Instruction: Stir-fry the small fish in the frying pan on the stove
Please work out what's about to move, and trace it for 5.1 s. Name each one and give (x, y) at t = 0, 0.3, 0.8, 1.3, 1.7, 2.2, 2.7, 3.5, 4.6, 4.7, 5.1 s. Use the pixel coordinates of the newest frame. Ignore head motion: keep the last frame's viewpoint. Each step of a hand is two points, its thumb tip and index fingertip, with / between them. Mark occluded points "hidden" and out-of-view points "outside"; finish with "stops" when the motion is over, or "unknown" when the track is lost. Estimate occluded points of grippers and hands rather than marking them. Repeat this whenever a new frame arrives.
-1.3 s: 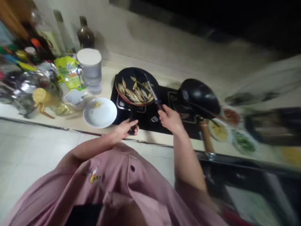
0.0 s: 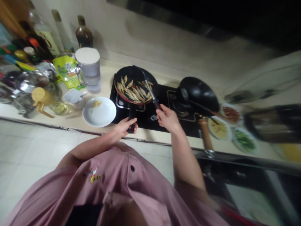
black spatula with metal shaft: (150, 91) (147, 94) (165, 106) (164, 106) (164, 107) (165, 104) (167, 100) (165, 104) (162, 107) (161, 108) (165, 106)
right hand: (155, 110)/(159, 104) (155, 115)/(158, 108) (172, 128)/(171, 124) (176, 126)/(176, 127) (175, 129)/(173, 125) (173, 123)/(172, 122) (173, 119)/(171, 117) (174, 123)/(172, 120) (175, 126)/(174, 126) (175, 126)/(174, 126) (177, 125)/(175, 124)

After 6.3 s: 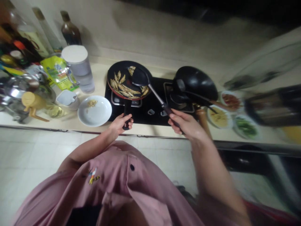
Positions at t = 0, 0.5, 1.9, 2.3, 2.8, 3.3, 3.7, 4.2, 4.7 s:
black spatula with metal shaft: (157, 96) (154, 97) (156, 102) (154, 105) (155, 104) (161, 101) (162, 100) (156, 104) (155, 105)
right hand: (168, 115)/(166, 110) (163, 113)/(163, 112) (171, 121)/(168, 119) (171, 123)/(167, 121) (171, 124)/(167, 118) (173, 121)/(172, 116) (175, 121)/(174, 116) (169, 124)/(168, 118) (171, 127)/(169, 121)

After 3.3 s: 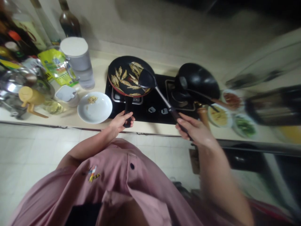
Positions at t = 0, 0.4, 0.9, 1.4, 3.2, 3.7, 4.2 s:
black spatula with metal shaft: (163, 99) (164, 98) (158, 101) (157, 103) (148, 77) (144, 72) hidden
right hand: (175, 119)/(174, 114) (177, 119)/(176, 114) (171, 122)/(170, 116) (173, 125)/(171, 119) (153, 97)/(155, 92) (148, 91)/(150, 86) unknown

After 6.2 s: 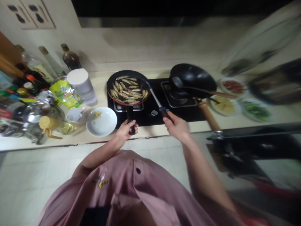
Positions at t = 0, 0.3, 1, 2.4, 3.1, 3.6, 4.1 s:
black spatula with metal shaft: hidden hidden (157, 100) (157, 102) (155, 102) (159, 99) (157, 93)

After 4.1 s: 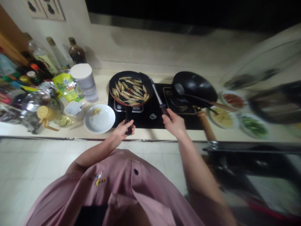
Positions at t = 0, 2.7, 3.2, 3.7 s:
black spatula with metal shaft: (158, 96) hidden (137, 102) (137, 102)
red and black frying pan: (130, 89) hidden (132, 95) (132, 95)

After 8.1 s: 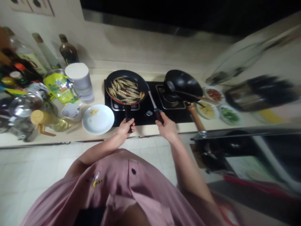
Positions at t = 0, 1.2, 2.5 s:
black spatula with metal shaft: hidden (152, 102) (147, 95)

